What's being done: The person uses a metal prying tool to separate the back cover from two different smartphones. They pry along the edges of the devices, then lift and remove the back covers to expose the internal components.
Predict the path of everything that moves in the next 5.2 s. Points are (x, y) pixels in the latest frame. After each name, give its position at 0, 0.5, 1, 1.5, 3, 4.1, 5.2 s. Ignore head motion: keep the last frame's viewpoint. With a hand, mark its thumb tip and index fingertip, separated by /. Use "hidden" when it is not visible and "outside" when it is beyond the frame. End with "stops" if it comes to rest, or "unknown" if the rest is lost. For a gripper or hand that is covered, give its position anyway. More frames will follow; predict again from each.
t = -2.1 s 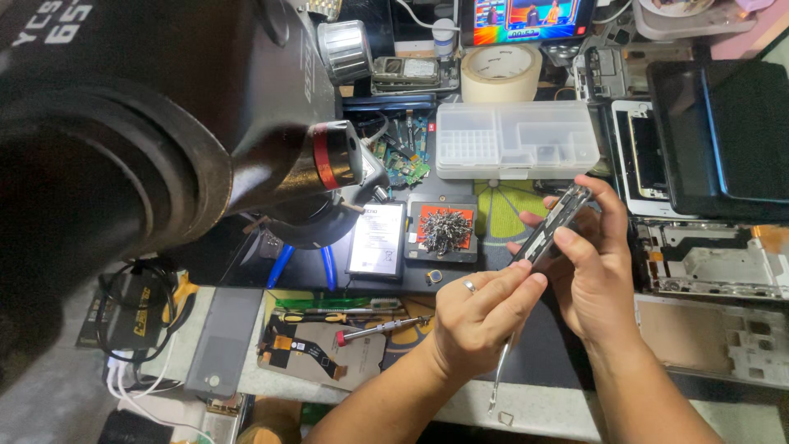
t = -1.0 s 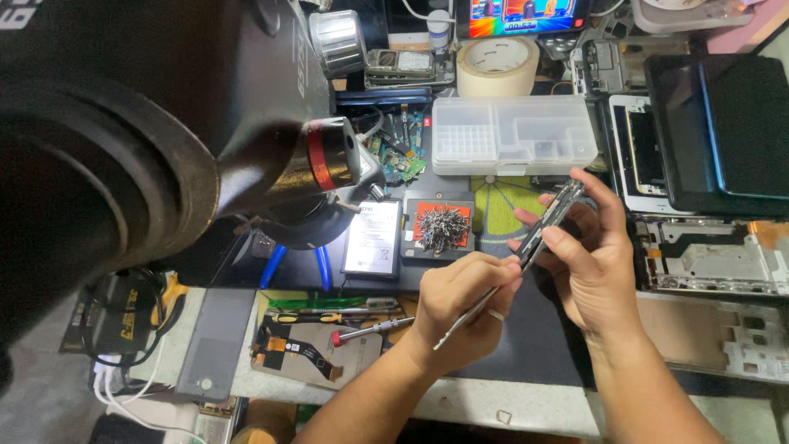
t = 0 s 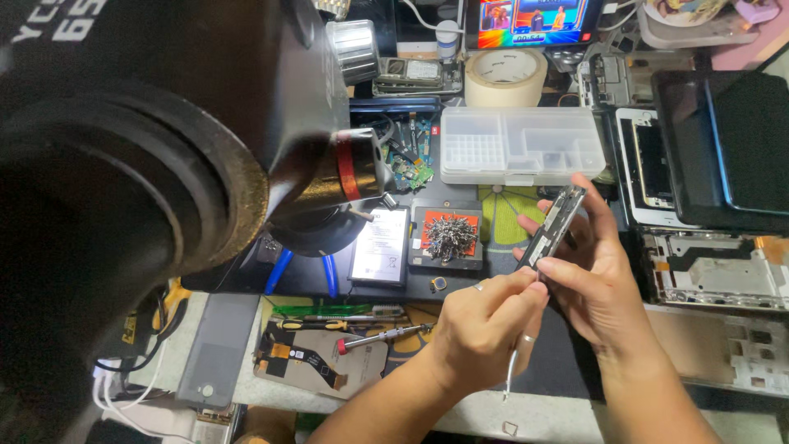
partly disassembled black smartphone: (552, 229) (560, 223) (587, 221) (513, 243) (538, 262) (535, 266) (554, 260)
metal prying tool: (515, 345) (504, 330) (478, 328) (404, 283) (444, 364) (437, 316) (482, 378)
left hand: (537, 301)/(539, 287) (532, 289)/(531, 274) (523, 290)/(521, 285) (458, 255)/(458, 241) (502, 317)/(492, 302) (502, 296)/(493, 282) (521, 327)/(523, 321)
right hand: (547, 266)/(577, 180) (547, 257)/(591, 183) (585, 230)/(634, 183) (523, 270)/(561, 194) (494, 296)/(543, 241) (497, 305)/(547, 253) (508, 292)/(588, 247)

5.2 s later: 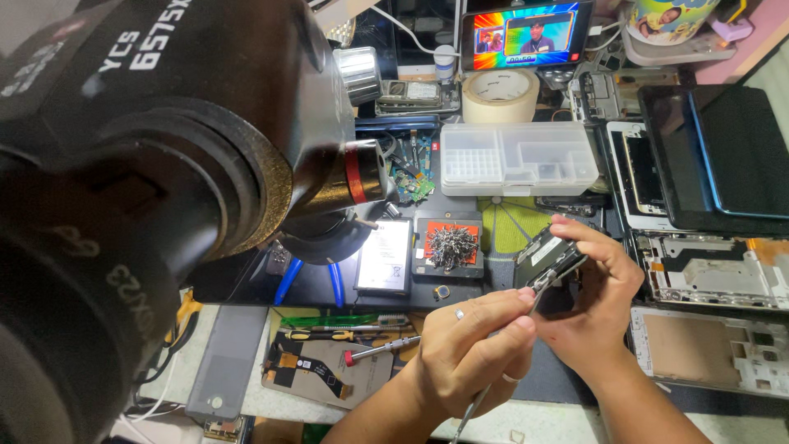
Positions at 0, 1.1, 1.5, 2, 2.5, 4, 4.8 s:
metal prying tool: (489, 376) (495, 358) (485, 363) (456, 324) (464, 313) (455, 325) (491, 379)
left hand: (524, 327)/(526, 320) (546, 331)/(531, 315) (536, 316)/(522, 314) (518, 301)/(502, 300) (516, 301)/(500, 299) (520, 302)/(507, 300) (543, 330)/(522, 323)
right hand: (511, 297)/(585, 250) (512, 300)/(593, 243) (503, 308)/(590, 246) (499, 294)/(578, 245) (505, 298)/(581, 243) (508, 303)/(595, 248) (518, 292)/(606, 248)

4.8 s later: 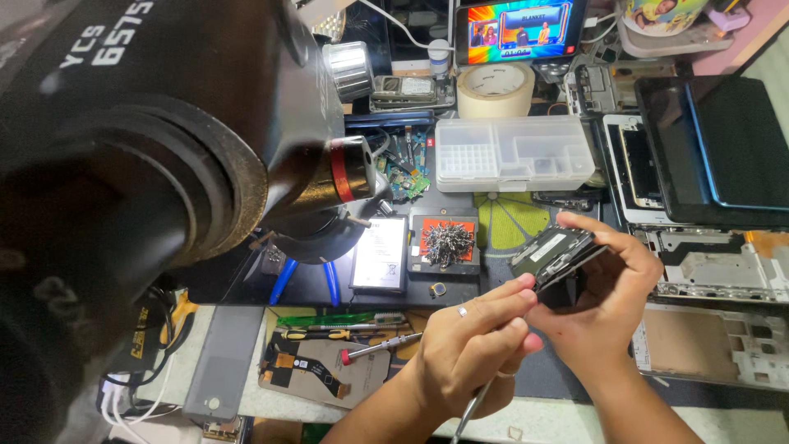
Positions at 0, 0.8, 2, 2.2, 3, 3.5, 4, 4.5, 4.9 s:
partly disassembled black smartphone: (557, 261) (563, 226) (577, 229) (574, 227) (576, 234) (572, 238) (573, 227) (572, 235) (576, 233)
metal prying tool: (486, 382) (500, 192) (527, 192) (512, 184) (545, 228) (481, 208) (491, 296) (490, 267) (479, 245)
left hand: (538, 332)/(517, 325) (540, 198)/(519, 200) (562, 208)/(552, 198) (556, 205)/(541, 198) (539, 256)/(569, 221) (534, 217)/(520, 222) (542, 252)/(530, 246) (540, 238)/(528, 242) (534, 230)/(526, 236)
right hand: (514, 292)/(601, 247) (520, 239)/(582, 183) (529, 240)/(572, 210) (528, 246)/(571, 212) (538, 240)/(575, 214) (527, 243)/(578, 217) (527, 242)/(580, 209) (528, 242)/(581, 211) (532, 246)/(584, 210)

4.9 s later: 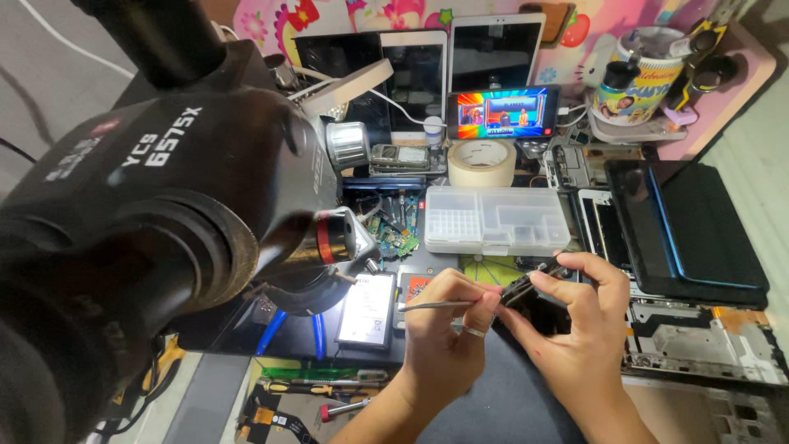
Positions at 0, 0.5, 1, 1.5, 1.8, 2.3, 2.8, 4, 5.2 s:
partly disassembled black smartphone: (538, 296) (544, 289) (549, 290) (544, 291) (544, 288) (543, 285) (535, 284) (537, 274) (523, 290)
metal prying tool: (446, 305) (478, 307) (457, 340) (463, 361) (469, 360) (475, 387) (457, 350) (457, 339) (448, 395)
left hand: (494, 293)/(488, 298) (511, 306)/(500, 306) (509, 318)/(507, 307) (510, 333)/(504, 322) (510, 328)/(506, 317) (518, 338)/(511, 327) (506, 327)/(498, 317) (504, 314)/(497, 302) (496, 348)/(477, 338)
right hand: (501, 305)/(542, 276) (516, 306)/(549, 272) (522, 302)/(560, 270) (528, 299)/(560, 269) (525, 298)/(556, 274) (541, 285)/(568, 265) (533, 293)/(554, 273) (526, 288)/(556, 254) (509, 318)/(526, 278)

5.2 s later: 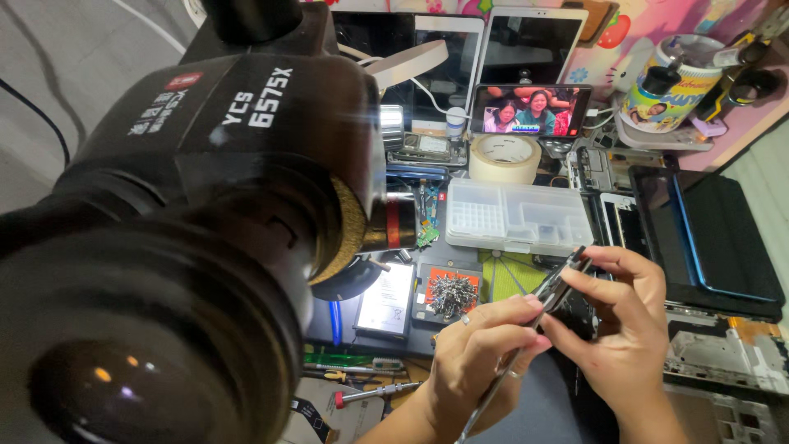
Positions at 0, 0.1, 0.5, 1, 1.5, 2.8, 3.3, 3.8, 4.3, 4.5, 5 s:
partly disassembled black smartphone: (561, 286) (560, 286) (560, 290) (558, 297) (553, 299) (543, 289) (546, 288) (557, 279) (559, 283) (561, 279) (574, 277)
metal prying tool: (497, 384) (496, 382) (520, 392) (523, 399) (488, 384) (479, 380) (474, 371) (501, 383) (496, 368) (494, 375) (486, 359)
left hand: (546, 340)/(532, 328) (542, 340)/(531, 331) (543, 354)/(541, 342) (545, 348)/(544, 343) (534, 335)/(520, 333) (518, 330)/(513, 331) (522, 318)/(502, 324) (532, 330)/(521, 344) (531, 317)/(514, 335) (534, 323)/(518, 333) (541, 319)/(523, 317)
right hand: (542, 313)/(567, 275) (539, 314)/(566, 277) (541, 329)/(632, 277) (534, 336)/(628, 303) (519, 329)/(610, 311) (514, 313)/(551, 274) (517, 312)/(552, 274) (531, 299)/(571, 265) (531, 301)/(575, 268) (534, 295)/(583, 262) (576, 278)/(615, 251)

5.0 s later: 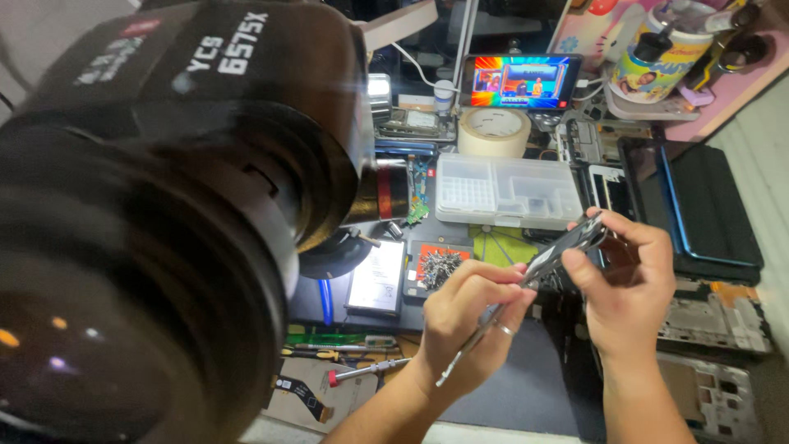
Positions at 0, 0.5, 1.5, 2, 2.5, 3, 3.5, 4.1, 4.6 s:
metal prying tool: (476, 337) (496, 340) (517, 351) (519, 350) (522, 352) (528, 362) (548, 374) (509, 344) (496, 330)
left hand: (531, 295)/(513, 293) (538, 303)/(527, 296) (549, 298)/(544, 288) (546, 306)/(545, 295) (545, 310)/(542, 304) (553, 302)/(545, 299) (560, 303)/(547, 307) (545, 293)/(535, 296) (549, 288)/(530, 285)
right hand: (565, 253)/(604, 225) (572, 242)/(594, 217) (544, 263)/(588, 227) (545, 266)/(575, 221) (542, 267)/(574, 224) (545, 265)/(576, 226) (549, 276)/(577, 230) (535, 272)/(579, 230) (536, 276)/(575, 229)

